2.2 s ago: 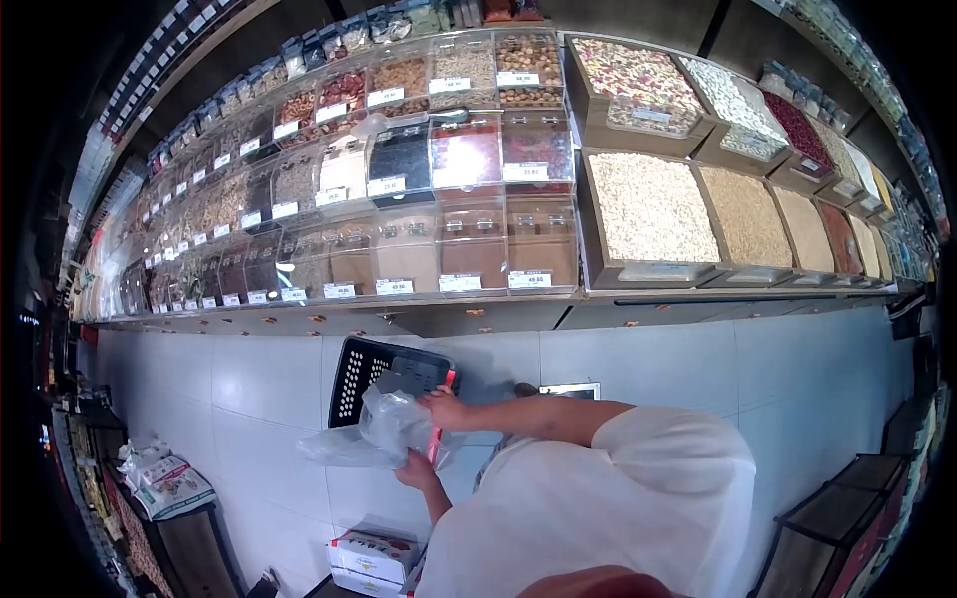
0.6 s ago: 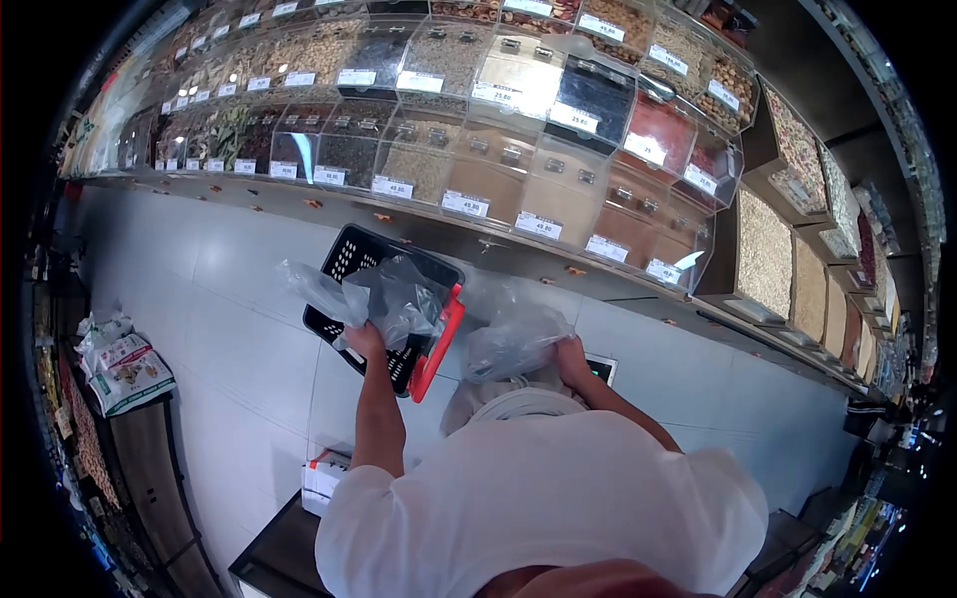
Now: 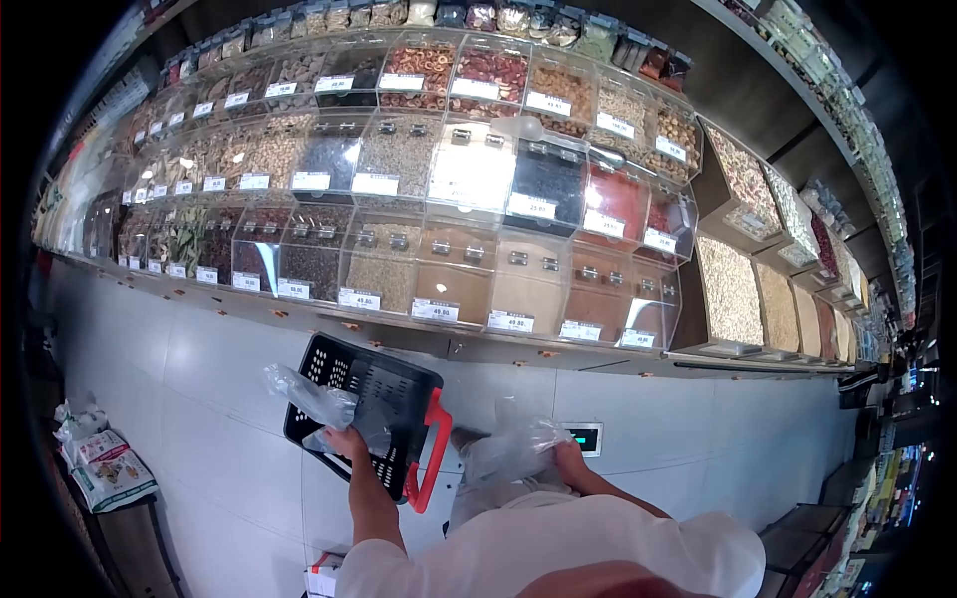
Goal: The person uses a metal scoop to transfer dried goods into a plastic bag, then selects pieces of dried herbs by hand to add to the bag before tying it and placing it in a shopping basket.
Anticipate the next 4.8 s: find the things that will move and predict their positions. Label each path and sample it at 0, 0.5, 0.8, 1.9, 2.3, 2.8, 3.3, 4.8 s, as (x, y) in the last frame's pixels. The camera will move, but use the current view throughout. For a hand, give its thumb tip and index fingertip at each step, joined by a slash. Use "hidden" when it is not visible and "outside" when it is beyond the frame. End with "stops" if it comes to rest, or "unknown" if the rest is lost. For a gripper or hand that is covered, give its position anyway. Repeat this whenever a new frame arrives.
clear plastic bag: (513, 448) (507, 450) (488, 427) (458, 365) (459, 336) (447, 309) (502, 277) (533, 266)
crumpled clear plastic bags: (326, 404) (357, 398) (353, 368) stops
metal scoop: (604, 154) (604, 154) (604, 154) (604, 154) (604, 154) (604, 154) (613, 147) (631, 160)
left hand: (345, 423)/(330, 422) (372, 416)/(333, 418) (425, 435)/(405, 416) (400, 438)/(379, 426) (451, 375)/(429, 341) (405, 309)/(405, 301) (466, 279)/(446, 254) (494, 259)/(496, 245)
right hand: (554, 442)/(547, 436) (546, 441)/(545, 434) (526, 424)/(517, 414) (485, 355)/(471, 338) (485, 334)/(473, 313) (547, 276)/(542, 258) (638, 171)/(641, 158) (643, 195)/(628, 197)

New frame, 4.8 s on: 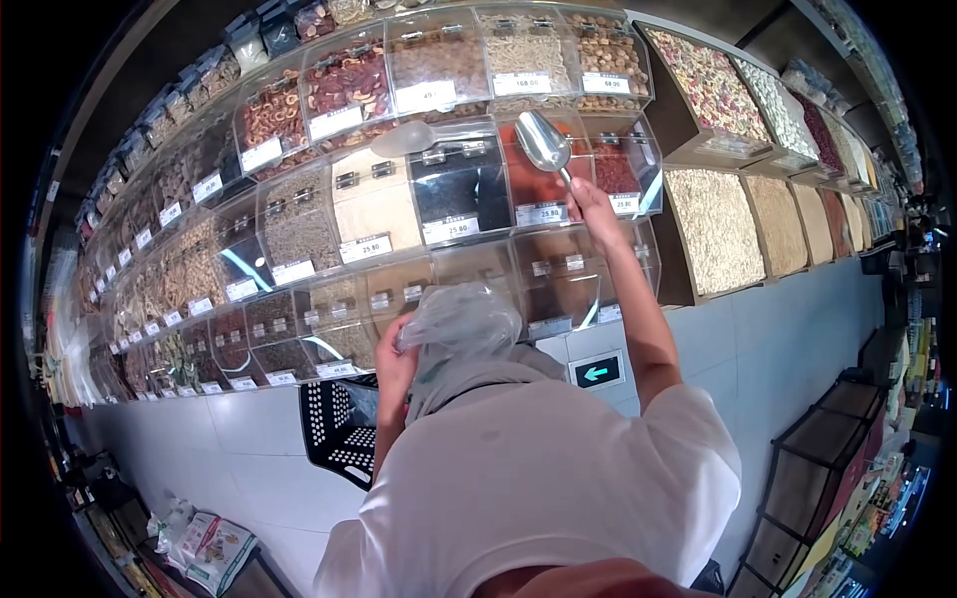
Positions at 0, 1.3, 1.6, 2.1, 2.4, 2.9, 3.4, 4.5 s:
clear plastic bag: (462, 323) (450, 328) (448, 330) (449, 328) (452, 324) (458, 310) (475, 308) (494, 289)
metal scoop: (544, 145) (538, 143) (534, 137) (527, 129) stops
clear bin lid with price label: (609, 66) (609, 66) (609, 66) (609, 66) (609, 66) (609, 65) (610, 63) outside
left hand: (419, 334)/(416, 316) (407, 343)/(403, 326) (407, 345)/(403, 327) (406, 345)/(400, 325) (409, 339)/(403, 321) (412, 328)/(406, 305) (427, 326)/(425, 304) (449, 304)/(445, 282)
right hand: (574, 180)/(558, 184) (575, 167)/(577, 158) (575, 148)/(573, 139) (564, 137)/(565, 126) (561, 137)/(565, 123) (615, 105)/(621, 85) (622, 98)/(622, 82) outside

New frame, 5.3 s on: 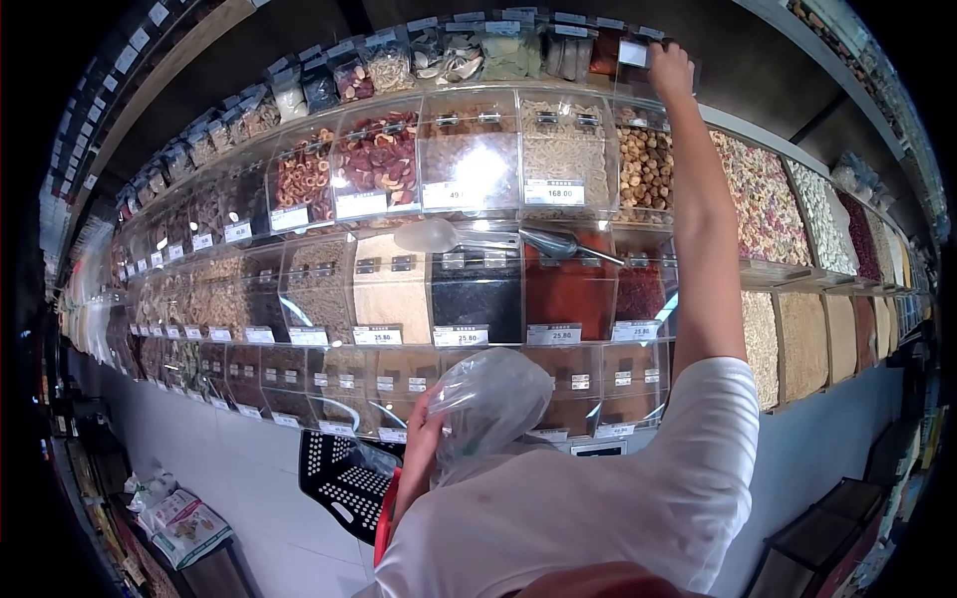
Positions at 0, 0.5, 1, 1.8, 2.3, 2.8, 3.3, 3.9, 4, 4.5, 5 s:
clear plastic bag: (490, 401) (492, 393) (498, 386) (538, 412) (535, 464) (513, 494) (554, 455) (563, 407) (564, 411) (605, 365) (610, 323)
left hand: (442, 412)/(442, 388) (449, 403)/(448, 381) (452, 396)/(452, 375) (490, 400)/(495, 384) (489, 458)/(495, 443) (473, 496)/(479, 476) (518, 466)/(519, 444) (524, 418)/(529, 393) (528, 413)/(531, 387) (559, 360)/(562, 349) (570, 317)/(576, 310)
right hand: (656, 58)/(654, 51) (649, 62)/(646, 54) (639, 64)/(632, 51) (636, 237)/(639, 226) (645, 245)/(648, 233) (627, 296)/(631, 282) (600, 273)/(605, 251) (643, 194)/(655, 177) (645, 187)/(656, 174) stops

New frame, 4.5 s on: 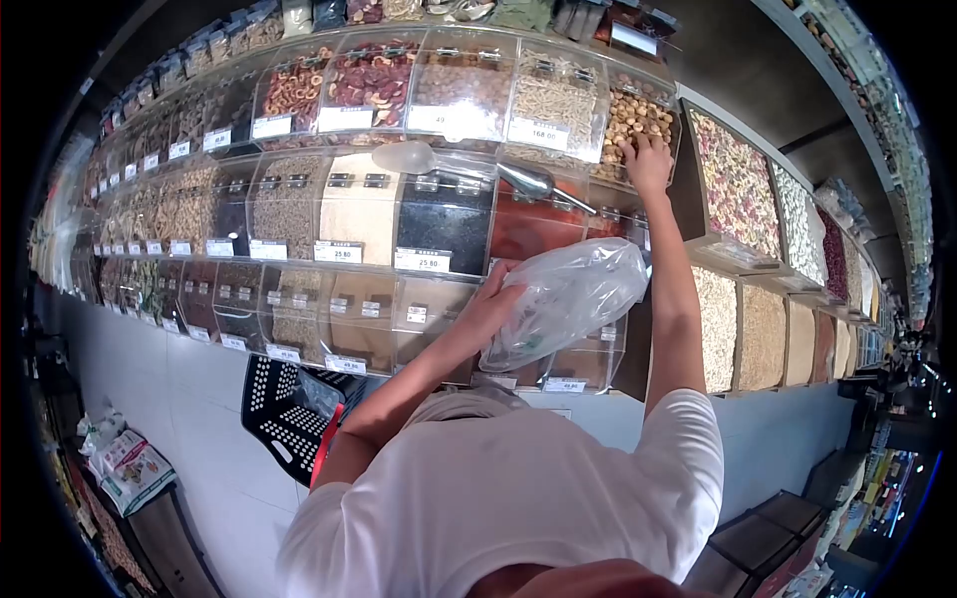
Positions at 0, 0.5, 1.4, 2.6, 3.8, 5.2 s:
clear plastic bag: (568, 296) (577, 258) (592, 262) (583, 248) (549, 252) (562, 260)
round brown dried herb pieces: hidden hidden hidden (634, 108) (556, 245) (554, 251)
left hand: (522, 283)/(526, 275) (538, 244)/(544, 241) (557, 246)/(563, 245) (546, 231)/(557, 228) (501, 220)/(530, 235) (506, 229)/(535, 239)
right hand: (622, 143)/(637, 137) (621, 146)/(638, 138) (611, 138)/(613, 119) (623, 103)/(635, 106) (544, 251)/(540, 230) (606, 140)/(612, 133)

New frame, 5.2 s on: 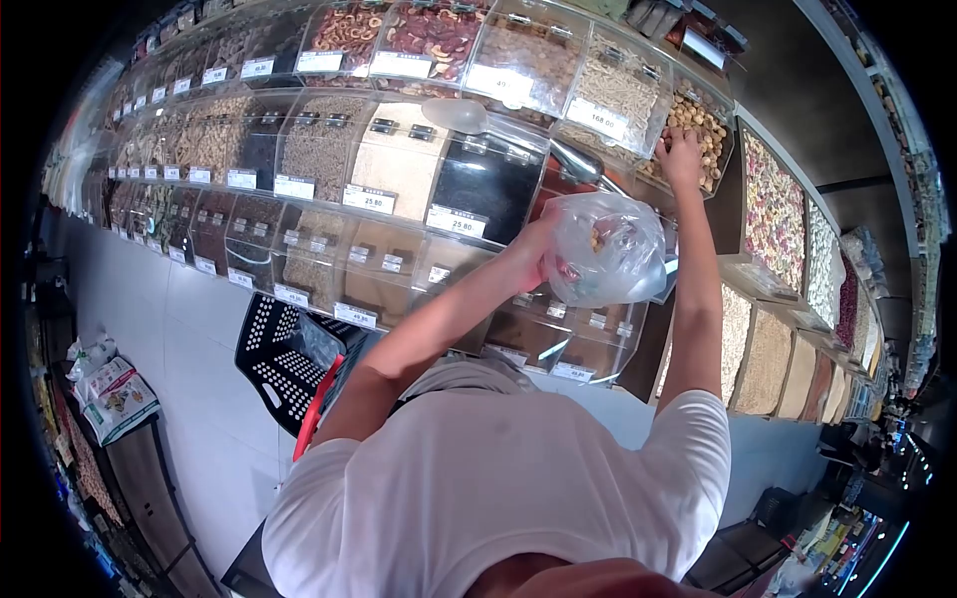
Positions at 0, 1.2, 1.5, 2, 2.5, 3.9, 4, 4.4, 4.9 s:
left hand: (554, 206)/(578, 222) (557, 195)/(580, 213) (562, 191)/(581, 210) (556, 187)/(567, 207) (555, 181)/(572, 204) (557, 184)/(581, 208) (558, 183)/(581, 206) (564, 183)/(585, 205) (566, 182)/(585, 206)
right hand: (661, 140)/(668, 135) (673, 143)/(673, 140) (608, 250)/(606, 236) (683, 148)/(687, 138) (682, 137)/(692, 122) (674, 135)/(680, 118) (677, 135)/(685, 120) (686, 128)/(695, 118) (600, 260)/(595, 241)

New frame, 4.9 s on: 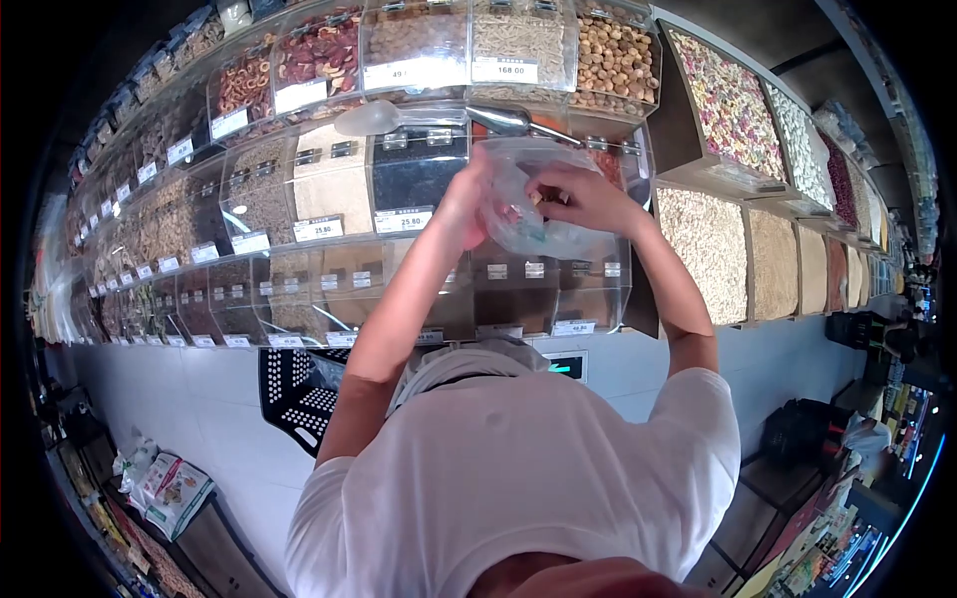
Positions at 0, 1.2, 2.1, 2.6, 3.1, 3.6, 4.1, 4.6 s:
clear plastic bag: (544, 202) (515, 212) (513, 217) (513, 224) (506, 228) (426, 249) (330, 325) (400, 346)
clear bin lid with price label: hidden outside outside (615, 52) (609, 63) stops
round brown dried herb pieces: (535, 196) (521, 209) (521, 221) (524, 231) (512, 242) (434, 272) (311, 357) hidden
left hand: (481, 145)/(515, 161) (435, 164)/(478, 172) (432, 173)/(482, 170) (434, 182)/(478, 173) (428, 183)/(473, 178) (321, 206)/(355, 197) (235, 312)/(277, 254) (353, 325)/(376, 314)
right hand: (545, 210)/(533, 193) outside outside (600, 90)/(602, 80) (577, 120)/(588, 97) (508, 226)/(501, 185) (390, 268)/(369, 232) (409, 368)/(384, 297)

